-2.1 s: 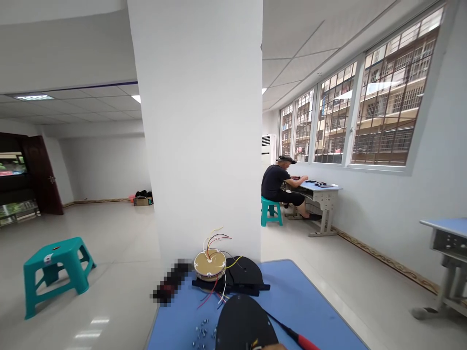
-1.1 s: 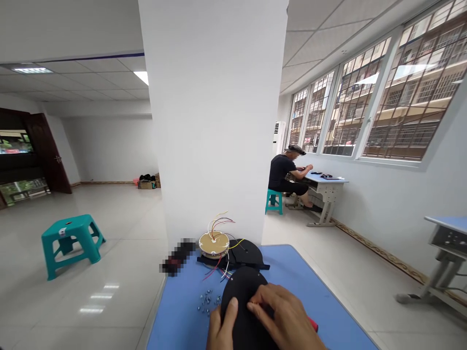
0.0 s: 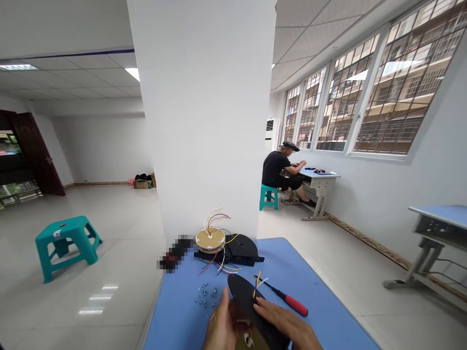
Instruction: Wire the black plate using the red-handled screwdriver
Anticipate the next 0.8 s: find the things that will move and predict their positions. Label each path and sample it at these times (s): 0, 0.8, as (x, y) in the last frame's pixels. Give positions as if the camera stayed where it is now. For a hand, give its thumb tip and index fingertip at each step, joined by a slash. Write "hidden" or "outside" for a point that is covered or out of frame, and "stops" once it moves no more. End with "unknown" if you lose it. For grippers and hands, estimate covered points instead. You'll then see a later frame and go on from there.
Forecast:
black plate with wires: (254, 309) (265, 299)
left hand: (231, 288)/(248, 298) (238, 297)/(246, 302)
right hand: (266, 338)/(253, 306) (267, 306)/(260, 296)

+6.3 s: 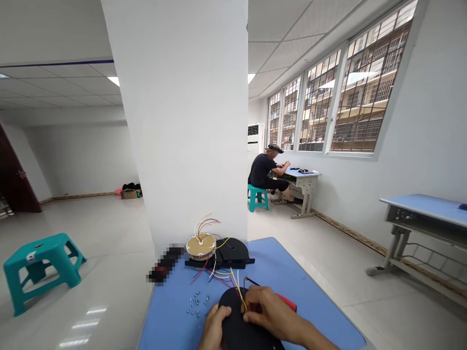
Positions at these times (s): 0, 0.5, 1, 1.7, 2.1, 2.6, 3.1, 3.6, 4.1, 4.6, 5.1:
black plate with wires: (245, 323) (243, 333) (248, 336) (249, 342) (249, 339) (248, 339) (248, 338) (249, 338) (248, 333) stops
left hand: (232, 307)/(229, 305) (228, 319)/(223, 309) (229, 337)/(221, 315) (228, 332)/(217, 305) (229, 328)/(223, 305) (229, 324)/(221, 309) unknown
right hand: (246, 321)/(243, 318) (241, 319)/(241, 330) (239, 315)/(249, 321) (240, 333)/(244, 342) (244, 325)/(247, 334) (245, 323)/(242, 326) (238, 295)/(248, 313) (239, 322)/(240, 332) (239, 313)/(241, 327) (239, 321)/(241, 335) (243, 327)/(238, 312)

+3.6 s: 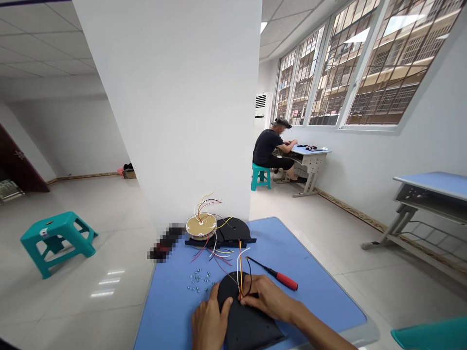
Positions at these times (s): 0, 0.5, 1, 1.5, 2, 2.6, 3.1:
left hand: (223, 299)/(215, 284) (224, 298)/(217, 283) (249, 335)/(243, 289) (252, 332)/(239, 282) (253, 323)/(234, 272) (225, 329)/(213, 287) outside/(222, 306)
right hand: (237, 300)/(238, 307) (237, 292)/(239, 303) (238, 300)/(240, 310) (242, 306)/(237, 290) (235, 295)/(241, 302) (242, 298)/(242, 299) (241, 301)/(239, 297)

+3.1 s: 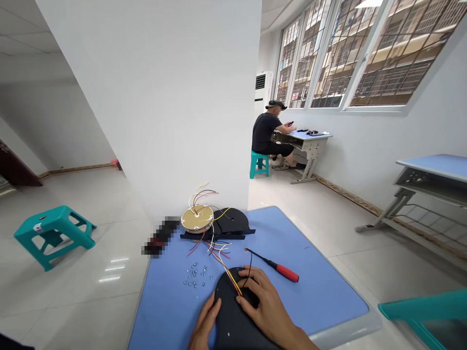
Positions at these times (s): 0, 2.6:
left hand: outside/(220, 299) outside/(229, 349)
right hand: (239, 296)/(237, 292) (244, 299)/(249, 282)

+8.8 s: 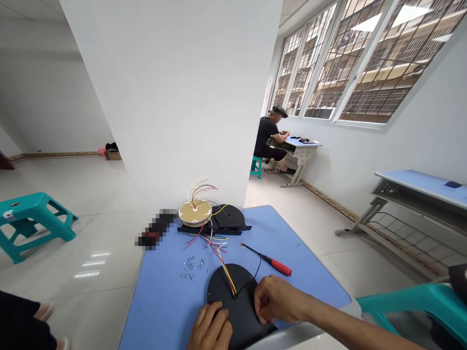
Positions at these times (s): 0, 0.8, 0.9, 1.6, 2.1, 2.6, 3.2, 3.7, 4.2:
red-handled screwdriver: (270, 262) (270, 262) (270, 262) (305, 298) (276, 293) (275, 296) (275, 303) stops
small silver screw: hidden (260, 314) hidden hidden hidden hidden hidden (262, 324) (262, 324)
left hand: (230, 326)/(231, 332) (251, 318)/(260, 317) (250, 319)/(260, 319) (250, 320)/(259, 318) (251, 319)/(260, 316) (251, 319)/(260, 317) (251, 318)/(262, 316) (245, 338)/(253, 300) outside/(252, 307)
right hand: (267, 317)/(259, 325) (264, 308)/(266, 307) (274, 281)/(269, 279) (315, 287)/(308, 290) (275, 296)/(275, 296) (274, 301)/(273, 301) (274, 311)/(266, 304) (260, 292)/(267, 299) (260, 296)/(269, 302)

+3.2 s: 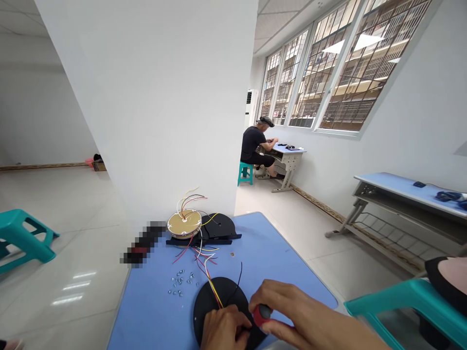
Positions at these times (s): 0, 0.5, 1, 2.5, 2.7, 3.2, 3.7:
black plate with wires: (224, 314) (224, 314) (227, 320) (228, 330) stops
red-handled screwdriver: (260, 315) (260, 314) (260, 316) (257, 308) (261, 296) (252, 297) (230, 313)
left hand: (242, 334)/(254, 330) outside/(245, 314) outside/(243, 322) (198, 337)/(201, 312) (168, 300)/(173, 292) (175, 299)/(181, 296) (203, 335)/(202, 307)
right hand: (259, 324)/(253, 318) (246, 305)/(254, 312) (247, 310)/(256, 315) (255, 307)/(247, 300) (259, 292)/(249, 276) (257, 295)/(247, 272) (228, 318)/(215, 305)

